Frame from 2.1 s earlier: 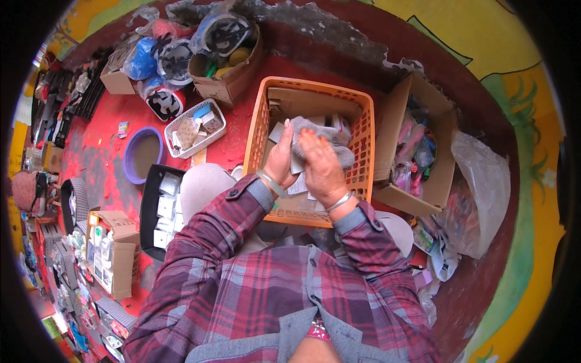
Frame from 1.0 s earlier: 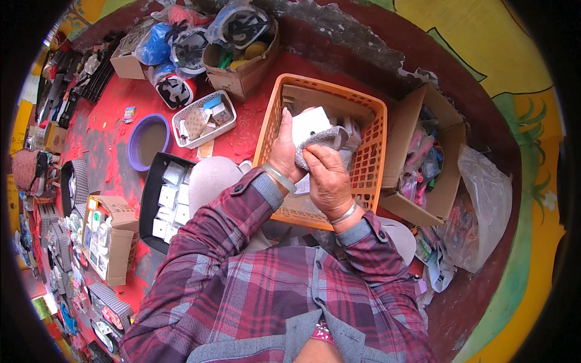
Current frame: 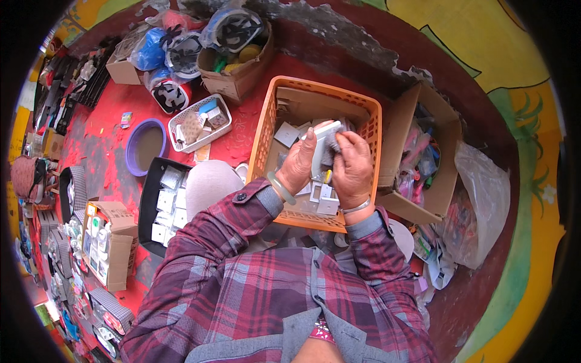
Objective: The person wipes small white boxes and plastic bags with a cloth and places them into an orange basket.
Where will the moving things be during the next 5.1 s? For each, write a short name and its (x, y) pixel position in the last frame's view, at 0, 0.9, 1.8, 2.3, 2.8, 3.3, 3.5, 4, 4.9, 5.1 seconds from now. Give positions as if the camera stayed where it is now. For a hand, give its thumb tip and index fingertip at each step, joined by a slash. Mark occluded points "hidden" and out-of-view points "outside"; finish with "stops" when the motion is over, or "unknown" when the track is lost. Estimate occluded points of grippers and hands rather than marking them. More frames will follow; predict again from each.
grey cloth: (338, 139) (330, 142) (342, 135) (330, 137) (324, 137) (322, 141) (353, 137) (333, 163) (371, 145) (345, 139)
white square plate with hole: (322, 145) (324, 135) (313, 137) (323, 171) (313, 150) (317, 177) (327, 170) (312, 137) (325, 152) (324, 154)
left hand: (308, 129)/(335, 124) (301, 124)/(332, 129) (288, 113)/(321, 115) (313, 139)/(340, 147) (298, 127)/(331, 130) (310, 138)/(340, 147) (309, 134)/(344, 148) (291, 121)/(315, 110) (323, 146)/(333, 139) (315, 131)/(335, 133)
right hand: (340, 154)/(338, 135) (329, 158)/(321, 143) (356, 142)/(348, 122) (335, 136)/(337, 140) (311, 167)/(314, 140) (322, 144)/(331, 137) (356, 131)/(361, 129) (350, 137)/(339, 136) (386, 132)/(377, 124) (356, 140)/(357, 126)

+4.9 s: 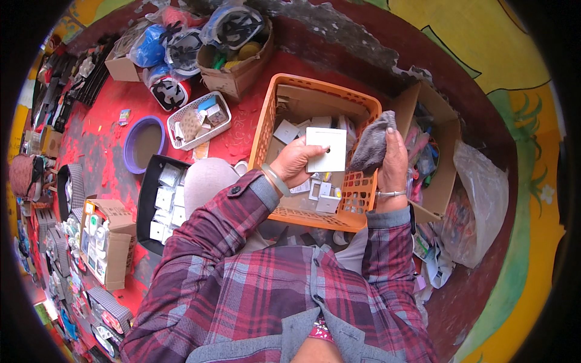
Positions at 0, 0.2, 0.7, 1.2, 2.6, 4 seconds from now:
grey cloth: (372, 143) (346, 137) (314, 149) (349, 134) (330, 141) (355, 193)
white square plate with hole: (326, 150) (325, 152) (326, 143) (321, 146) (318, 158) (175, 237)
left hand: (325, 144)/(334, 137) (317, 129)/(336, 131) (303, 122)/(330, 130) (301, 117)/(329, 123) (304, 128)/(335, 138) (165, 238)/(163, 231)
right hand: (387, 131)/(378, 122) (358, 138)/(359, 125) (320, 157)/(320, 142) (359, 140)/(358, 126) (334, 153)/(331, 141) (358, 181)/(356, 175)

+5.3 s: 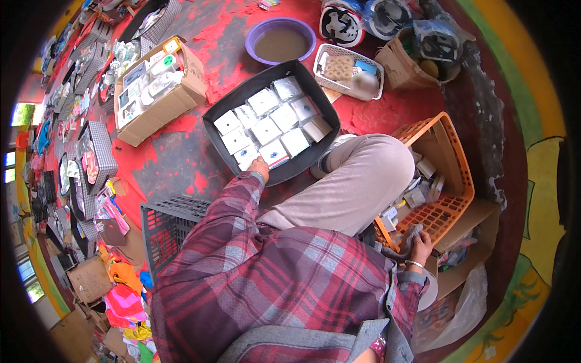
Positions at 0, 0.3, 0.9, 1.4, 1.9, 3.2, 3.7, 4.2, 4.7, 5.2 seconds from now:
grey cloth: (409, 241) (430, 235) (476, 248) (465, 260) (468, 261) (468, 244) (471, 231) (455, 210) (457, 219) (458, 213)
white plate in clear zip bag with blue logo: hidden (391, 171) (391, 171) (391, 171) (382, 163) (471, 192) (457, 194) (444, 214) (462, 195) (456, 201)
left hand: (263, 171)/(265, 167) (259, 154)/(259, 148) (457, 142)/(461, 138) (379, 172)/(383, 167) (377, 168)/(386, 162) (481, 157)/(483, 188) (461, 167)/(466, 186) (453, 205)/(453, 215) (467, 172)/(469, 187) (451, 207)/(452, 210)
right hand: (416, 237)/(418, 230) (442, 237)/(445, 227) (481, 254)/(485, 243) (461, 245)/(475, 243) (472, 254)/(472, 252) (480, 242)/(480, 236) (480, 239)/(483, 220) (466, 212)/(467, 200) (476, 226)/(469, 213) (466, 216)/(470, 202)

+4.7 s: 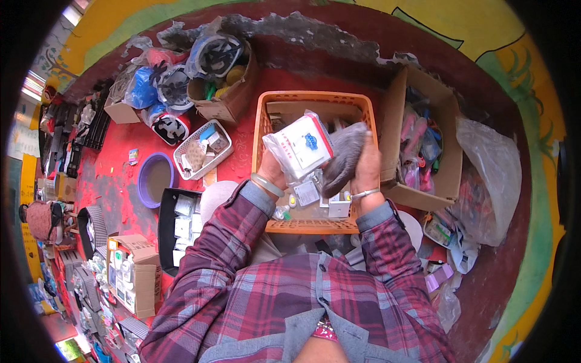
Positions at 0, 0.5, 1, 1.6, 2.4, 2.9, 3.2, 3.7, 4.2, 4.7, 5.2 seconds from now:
grey cloth: (345, 154) (310, 167) (359, 149) (342, 155) (352, 155) (385, 137) (347, 135) (349, 150) (360, 144) (333, 162) (370, 146)
white plate in clear zip bag with blue logo: (300, 147) (312, 153) (314, 163) (318, 151) (325, 157) (297, 133) (305, 140) (324, 153) (332, 153) (319, 173) (325, 184)
left hand: (282, 128)/(309, 126) (318, 160)/(328, 156) (314, 143)/(327, 133) (310, 138)/(324, 136) (312, 139)/(326, 140) (261, 122)/(280, 117) (275, 126)/(292, 122) (302, 138)/(318, 140) (306, 143)/(321, 140) (326, 185)/(336, 159) (326, 185)/(336, 172)
right hand: (370, 132)/(351, 132) (318, 158)/(315, 140) (376, 131)/(359, 126) (351, 138)/(343, 131) (367, 133)/(358, 130) (411, 130)/(403, 122) (379, 129)/(355, 119) (353, 137)/(348, 128) (366, 132)/(360, 125) (335, 158)/(330, 150) (381, 130)/(374, 129)

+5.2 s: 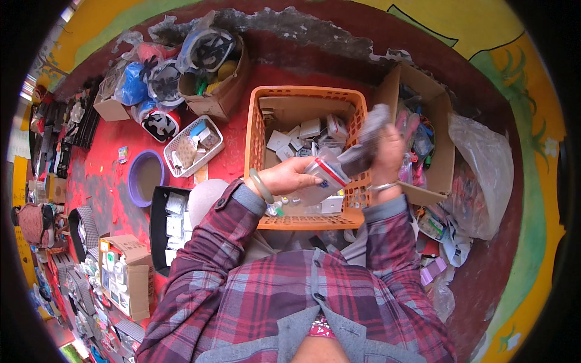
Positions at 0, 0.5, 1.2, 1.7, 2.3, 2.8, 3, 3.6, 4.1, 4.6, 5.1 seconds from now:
grey cloth: (365, 141) (351, 141) (329, 148) (370, 146) (329, 162) (365, 146) (351, 146) (331, 159) (365, 147) (331, 156) (347, 152)
white plate in clear zip bag with blue logo: (320, 179) (315, 174) (315, 173) (310, 165) (310, 173) (304, 162) (303, 157) (308, 175) (307, 177) (303, 169) (307, 167)
left hand: (322, 181)/(331, 167) (311, 148)/(321, 158) (313, 150)/(317, 150) (296, 139)/(306, 148) (315, 153)/(318, 154) (288, 133)/(300, 139) (284, 131)/(297, 136) (304, 143)/(313, 153) (303, 141)/(314, 151) (296, 136)/(306, 145) (295, 133)/(306, 142)
right hand: (376, 125)/(369, 124) (366, 127)/(347, 122) (324, 151)/(322, 148) (389, 124)/(376, 121) (328, 157)/(327, 155) (388, 125)/(370, 119) (371, 127)/(348, 121) (327, 158)/(323, 157) (373, 125)/(363, 125) (330, 146)/(324, 143) (356, 134)/(346, 133)

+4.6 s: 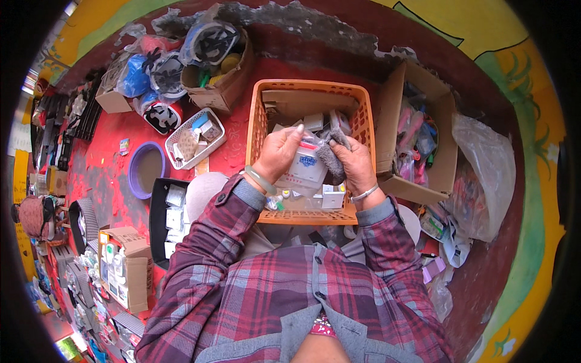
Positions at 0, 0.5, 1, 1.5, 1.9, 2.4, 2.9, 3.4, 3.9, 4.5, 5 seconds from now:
grey cloth: (335, 152) (350, 148) (365, 149) (348, 131) (321, 164) (314, 167) (316, 179) (345, 173) (337, 136) (328, 146) (326, 140)
white plate in clear zip bag with blue logo: (306, 163) (311, 162) (305, 157) (307, 164) (303, 166) (302, 183) (300, 188) (301, 164) (279, 132) (312, 152) (299, 137)
left hand: (300, 130)/(310, 140) (299, 127)/(310, 136) (297, 126)/(306, 139) (303, 133)/(309, 145) (311, 138)/(318, 150) (313, 145)/(313, 151) (308, 165)/(308, 164) (285, 137)/(292, 141) (242, 113)/(262, 110) (291, 121)/(304, 132) (266, 115)/(287, 120)
right hand: (334, 141)/(328, 138) (360, 130)/(350, 128) (368, 136)/(368, 135) (356, 131)/(350, 122) (319, 160)/(323, 143) (308, 164)/(318, 155) (312, 172)/(321, 172) (339, 160)/(348, 161) (370, 125)/(350, 117) (325, 139)/(320, 133) (316, 144)/(312, 135)

